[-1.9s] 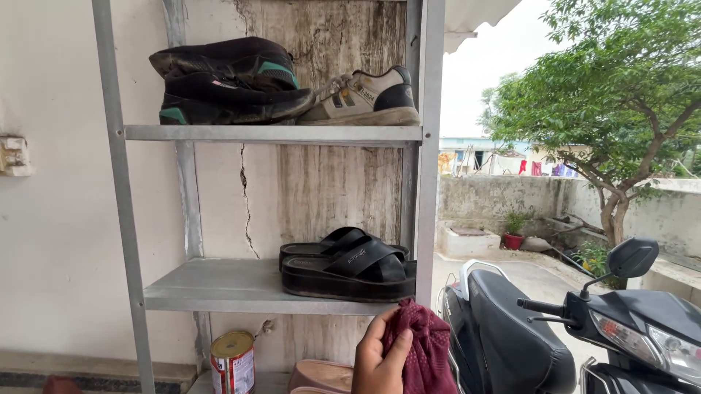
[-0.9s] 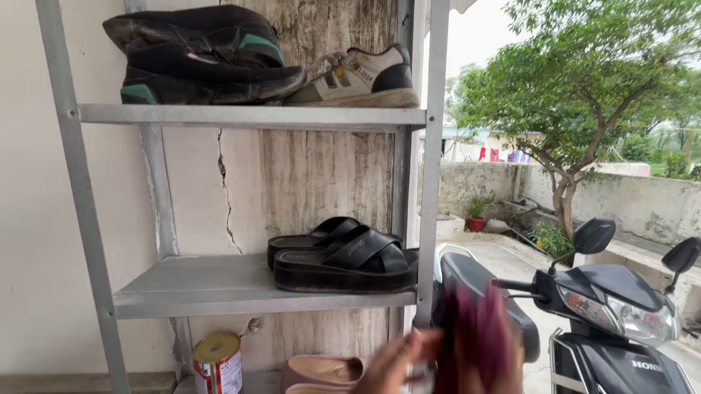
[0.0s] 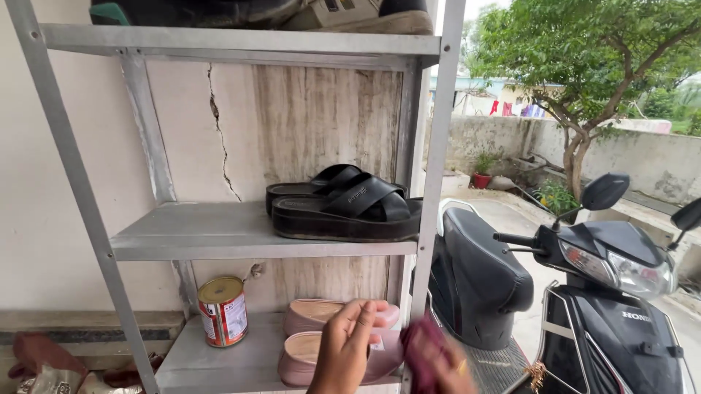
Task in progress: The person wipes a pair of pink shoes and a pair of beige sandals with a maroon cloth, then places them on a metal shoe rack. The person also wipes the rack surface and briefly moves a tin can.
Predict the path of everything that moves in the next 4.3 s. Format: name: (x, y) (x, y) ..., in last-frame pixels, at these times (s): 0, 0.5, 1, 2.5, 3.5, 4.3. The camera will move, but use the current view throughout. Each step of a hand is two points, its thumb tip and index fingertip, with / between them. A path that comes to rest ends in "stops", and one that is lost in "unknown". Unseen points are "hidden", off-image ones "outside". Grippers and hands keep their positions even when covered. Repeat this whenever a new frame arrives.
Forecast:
maroon cloth: (425, 352) (408, 361) (411, 333) outside outside (180, 389)
left hand: (371, 306)/(386, 310) (365, 315)/(373, 322) (369, 327)/(370, 335) (242, 393)/(243, 371) outside/(210, 375) outside/(202, 373)
right hand: (428, 348)/(425, 318) (413, 374)/(400, 332) (416, 319)/(409, 275) outside/(271, 384) outside/(271, 384) outside/(272, 382)

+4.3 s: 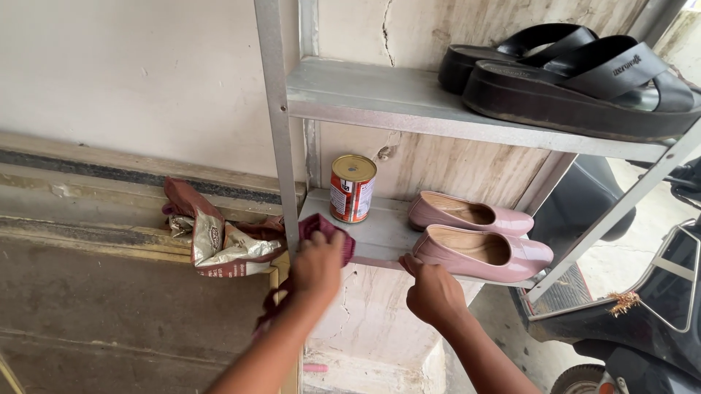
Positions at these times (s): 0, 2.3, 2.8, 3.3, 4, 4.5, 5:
maroon cloth: (320, 246) outside hidden hidden hidden hidden outside
left hand: (332, 254)/(337, 237) outside unknown

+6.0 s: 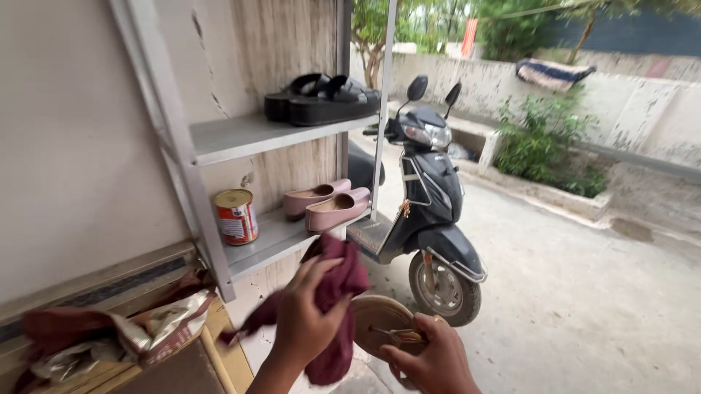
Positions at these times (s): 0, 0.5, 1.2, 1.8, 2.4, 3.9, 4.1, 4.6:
maroon cloth: (332, 301) (382, 301) (351, 283) (333, 228) (410, 256) (445, 275) (436, 281) (435, 290)
beige sandal with gold straps: (389, 334) (425, 273) (379, 296) (406, 247) (381, 229) (411, 227) (407, 226) (409, 231)
left hand: (348, 295)/(336, 260) (389, 287)/(377, 264) (360, 269)/(355, 248) (316, 215)/(294, 202) (425, 268)/(403, 244) (435, 247)/(421, 233) (421, 241)/(408, 236) (425, 254)/(407, 247)
right hand: (389, 347)/(410, 331) (405, 295)/(406, 268) (414, 270)/(400, 288) (421, 238)/(397, 261) (407, 269)/(396, 257) (423, 237)/(408, 251) (423, 242)/(407, 255) (419, 246)/(401, 264)

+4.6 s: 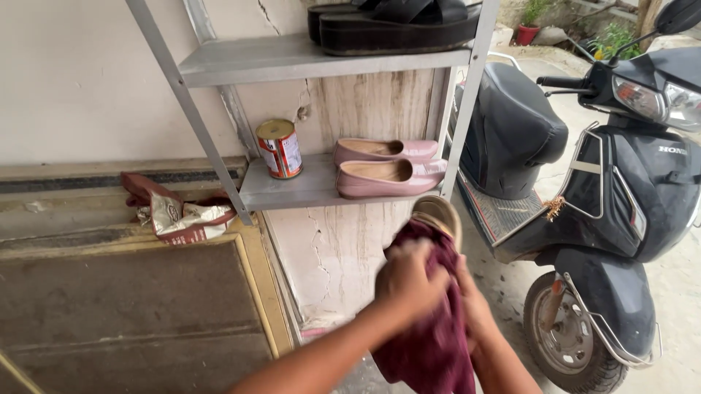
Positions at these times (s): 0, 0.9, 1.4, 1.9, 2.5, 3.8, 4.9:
maroon cloth: (427, 323) (434, 296) (426, 275) (438, 244) (421, 249) (410, 246) (458, 268)
beige sandal with gold straps: (438, 232) (436, 226) (434, 229) (445, 268) (455, 262) (458, 270) hidden
left hand: (442, 272)/(429, 250) (436, 257)/(426, 237) (437, 272)/(428, 250) (443, 276)/(472, 236) (423, 245)/(434, 216) (431, 205)/(430, 167) (474, 295)/(461, 253)
right hand: (461, 258)/(424, 266) (465, 261)/(435, 260) (459, 264)/(428, 262) (458, 272)/(439, 257) (484, 278)/(448, 268) (465, 271)/(437, 273) unknown

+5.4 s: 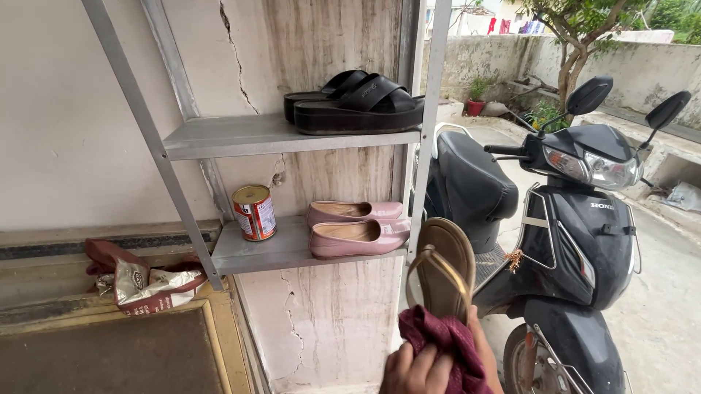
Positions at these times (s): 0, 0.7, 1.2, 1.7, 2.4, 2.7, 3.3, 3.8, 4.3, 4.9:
maroon cloth: (444, 345) (426, 346) (436, 343) (442, 339) (406, 373) (438, 351) outside outside outside outside
beige sandal with gold straps: (444, 285) (424, 267) (432, 275) (440, 277) (438, 297) (442, 303) (427, 338) (433, 345) (433, 348) (437, 337)
left hand: (443, 369)/(438, 335) (426, 310)/(430, 287) (437, 324)/(436, 312) (432, 340)/(438, 322) (430, 316)/(432, 305) (437, 364)/(443, 345) (416, 341)/(421, 330) (431, 345)/(434, 338) (430, 348)/(429, 340) (425, 324)/(427, 316)
right hand: (472, 314)/(440, 313) (459, 307)/(426, 306) (463, 314)/(433, 308) (467, 308)/(432, 308) (462, 317)/(429, 319) (469, 321)/(433, 328) (454, 330)/(419, 341) (462, 337)/(425, 346) (461, 340)/(426, 351) (461, 333)/(425, 342)

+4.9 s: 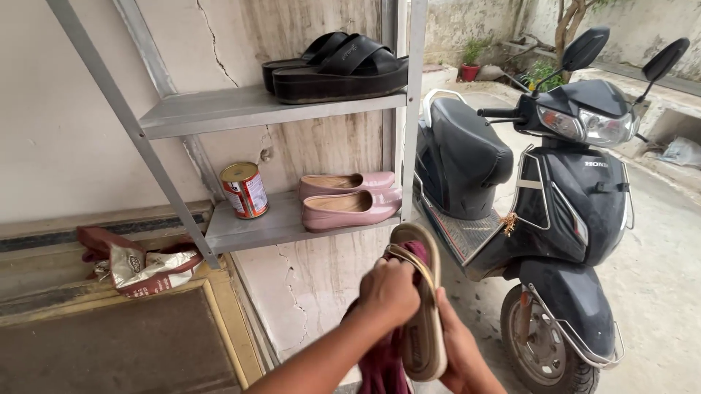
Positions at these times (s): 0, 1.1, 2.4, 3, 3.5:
maroon cloth: (383, 356) (371, 348) (374, 298) (307, 319) (373, 282)
beige sandal with gold straps: (419, 301) (401, 302) (413, 345) (407, 330) (433, 287)
left hand: (406, 289)/(408, 282) (386, 303)/(388, 297) (348, 307)/(372, 310) (295, 296)/(332, 286) (363, 304)/(379, 281)
right hand: (442, 295)/(409, 306) (424, 296)/(393, 305) (457, 357)/(423, 339) (469, 351)/(440, 331) (475, 311)/(428, 290)

